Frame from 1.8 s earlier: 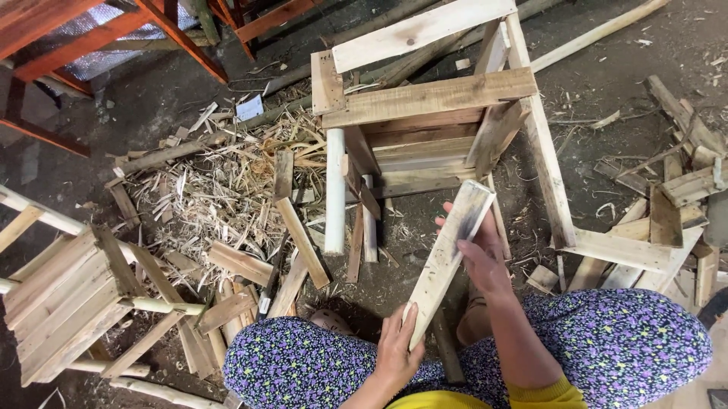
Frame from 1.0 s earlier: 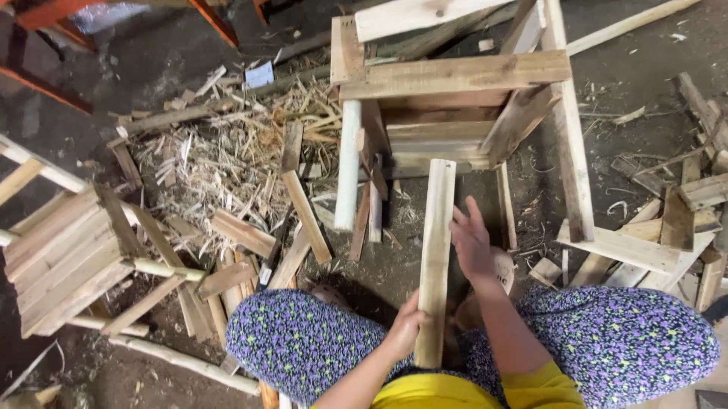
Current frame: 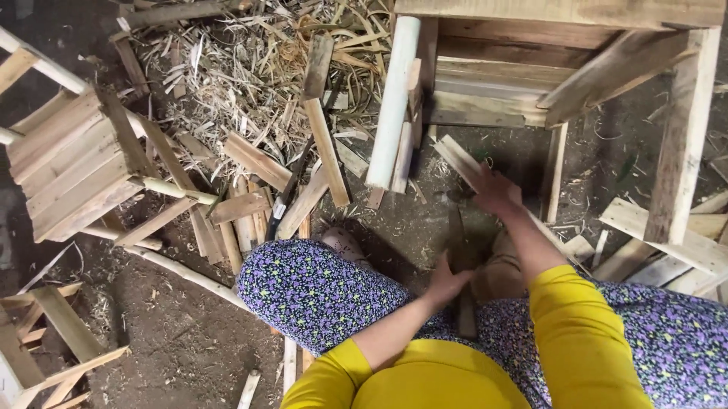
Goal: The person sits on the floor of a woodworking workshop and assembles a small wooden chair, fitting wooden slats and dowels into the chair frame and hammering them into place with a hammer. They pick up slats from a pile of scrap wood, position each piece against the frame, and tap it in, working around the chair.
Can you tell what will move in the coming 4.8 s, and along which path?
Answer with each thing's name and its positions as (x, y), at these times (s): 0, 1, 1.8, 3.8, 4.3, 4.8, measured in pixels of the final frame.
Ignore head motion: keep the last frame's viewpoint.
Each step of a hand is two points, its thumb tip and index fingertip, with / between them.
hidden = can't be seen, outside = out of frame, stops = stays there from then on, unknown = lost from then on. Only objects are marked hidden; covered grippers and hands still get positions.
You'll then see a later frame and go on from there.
pale flat wooden slat: (500, 202) (519, 191) stops
wooden-handled hammer: (462, 273) (458, 264) (461, 247) hidden hidden (463, 267)
left hand: (481, 268)/(456, 247) (477, 260)/(466, 259) (407, 249)/(394, 214) unknown
right hand: (478, 197)/(485, 166) (440, 220)/(449, 221) (448, 236)/(457, 228) unknown

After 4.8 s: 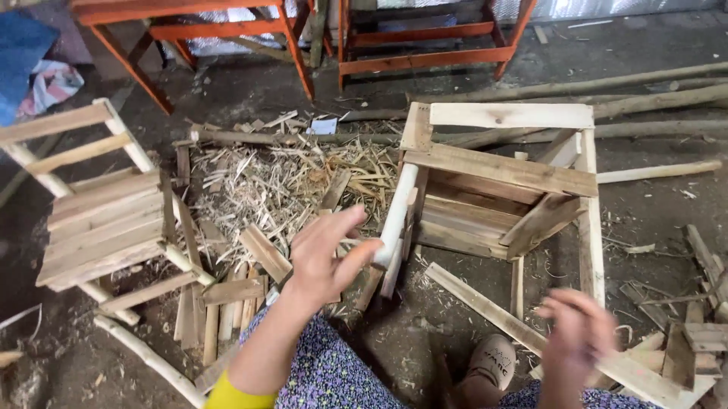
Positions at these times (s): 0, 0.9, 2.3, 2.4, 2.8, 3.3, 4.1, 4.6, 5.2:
pale flat wooden slat: (489, 310) (486, 293) (436, 292) (433, 293) (361, 299) (280, 241) (230, 243) (218, 237) (218, 237)
hand saw with black handle: (282, 265) (282, 265) (282, 265) (282, 265) (282, 265) (282, 265) (282, 265) (282, 265) (294, 255)
left hand: (379, 242)/(362, 208) (392, 230)/(379, 207) (354, 236)/(337, 225) (360, 247)/(335, 235) (366, 288)/(357, 296) (305, 250)/(286, 241) (267, 309)/(254, 283) (264, 302)/(258, 298) (273, 307)/(259, 299)
right hand: (566, 314)/(569, 300) (484, 307)/(492, 292) (440, 301)/(446, 301) (435, 301)/(440, 301) (390, 312)/(387, 311) (408, 343)/(410, 322) (413, 347)/(414, 329) (420, 343)/(421, 329) (418, 342)/(418, 329)

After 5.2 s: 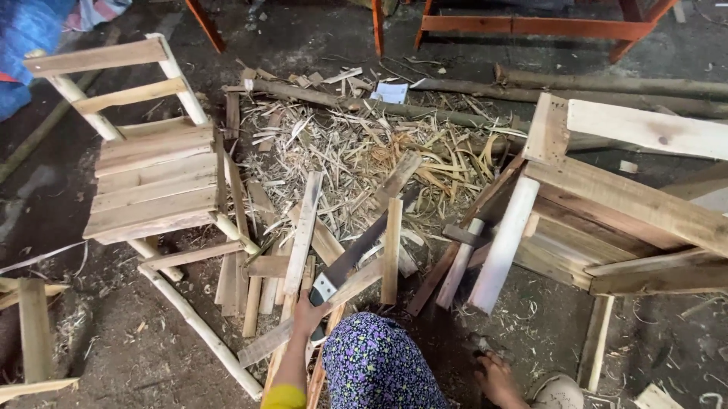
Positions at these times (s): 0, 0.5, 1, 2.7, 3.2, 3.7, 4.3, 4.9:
hand saw with black handle: (355, 252) (322, 220) (314, 222) (316, 232) (316, 232) (316, 232) (316, 232) hidden
thick brownish wooden slat: hidden hidden hidden hidden hidden (363, 223) (311, 189) (406, 231)
left hand: (326, 306)/(312, 293) (320, 289)/(302, 284) (293, 281)/(282, 273) (399, 287)/(404, 274) (396, 286)/(394, 279) (400, 261)/(410, 252) (279, 182)/(275, 169) (407, 198)/(401, 175)

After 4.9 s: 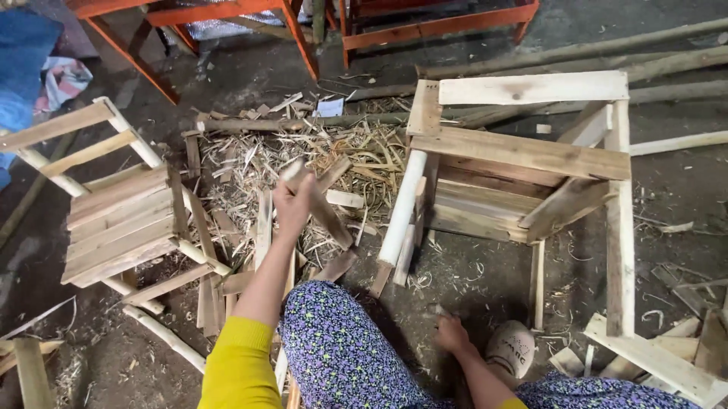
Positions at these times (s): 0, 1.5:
thick brownish wooden slat: (318, 207) (303, 200)
left hand: (311, 178)/(303, 161) (279, 182)/(272, 180)

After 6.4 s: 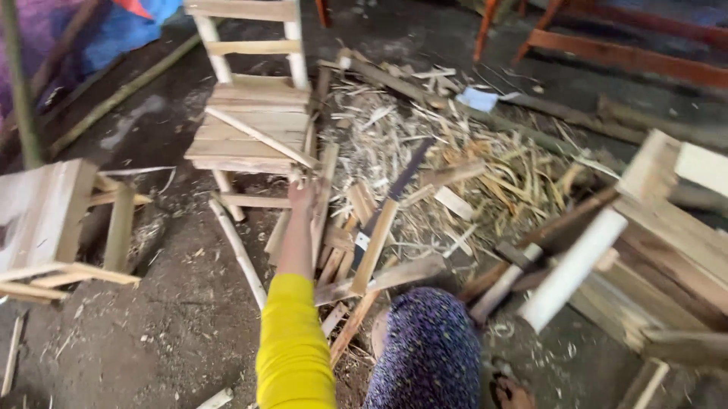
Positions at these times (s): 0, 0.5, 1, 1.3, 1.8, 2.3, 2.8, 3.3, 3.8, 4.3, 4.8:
pale flat wooden slat: (262, 139) (295, 120) stops
left hand: (317, 182)/(302, 183) (462, 212)/(457, 192) (608, 277)/(595, 250) (610, 267)/(600, 261) (603, 278)/(588, 271) (594, 274)/(575, 270) (593, 252)/(577, 253) (600, 250)/(581, 251) (608, 257)/(589, 253) (599, 261)/(585, 258) (591, 260)/(582, 257)
right hand: (499, 394)/(501, 384) (497, 393)/(503, 374) (496, 394)/(504, 391) (505, 398)/(502, 400) outside outside outside outside outside outside outside

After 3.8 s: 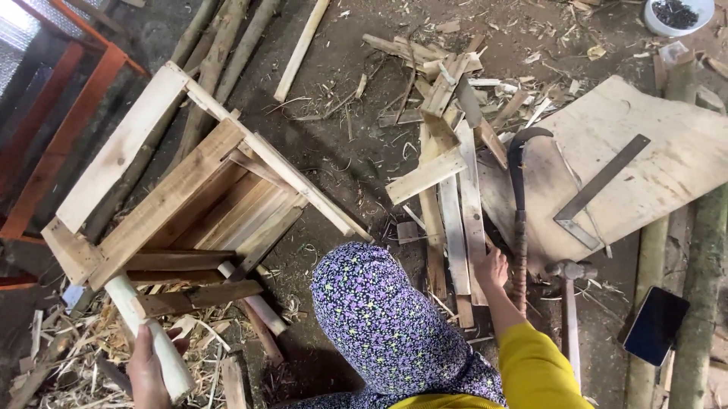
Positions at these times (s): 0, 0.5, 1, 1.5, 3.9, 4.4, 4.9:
long pale slat with a knot: (472, 216) (475, 199) (475, 199) (480, 200) hidden hidden hidden
dark brown narrow slat: (263, 333) (263, 333) (263, 333) (263, 333) (217, 286) (209, 292) (147, 358)
left hand: (142, 330)/(154, 323) (148, 335)/(161, 324) (150, 339)/(160, 326) (150, 334)/(161, 324) (209, 297)/(215, 303) (197, 302)/(202, 301) outside
right hand: (472, 259)/(490, 250) (458, 273)/(494, 237) (462, 280)/(488, 242) (452, 274)/(493, 245) unknown

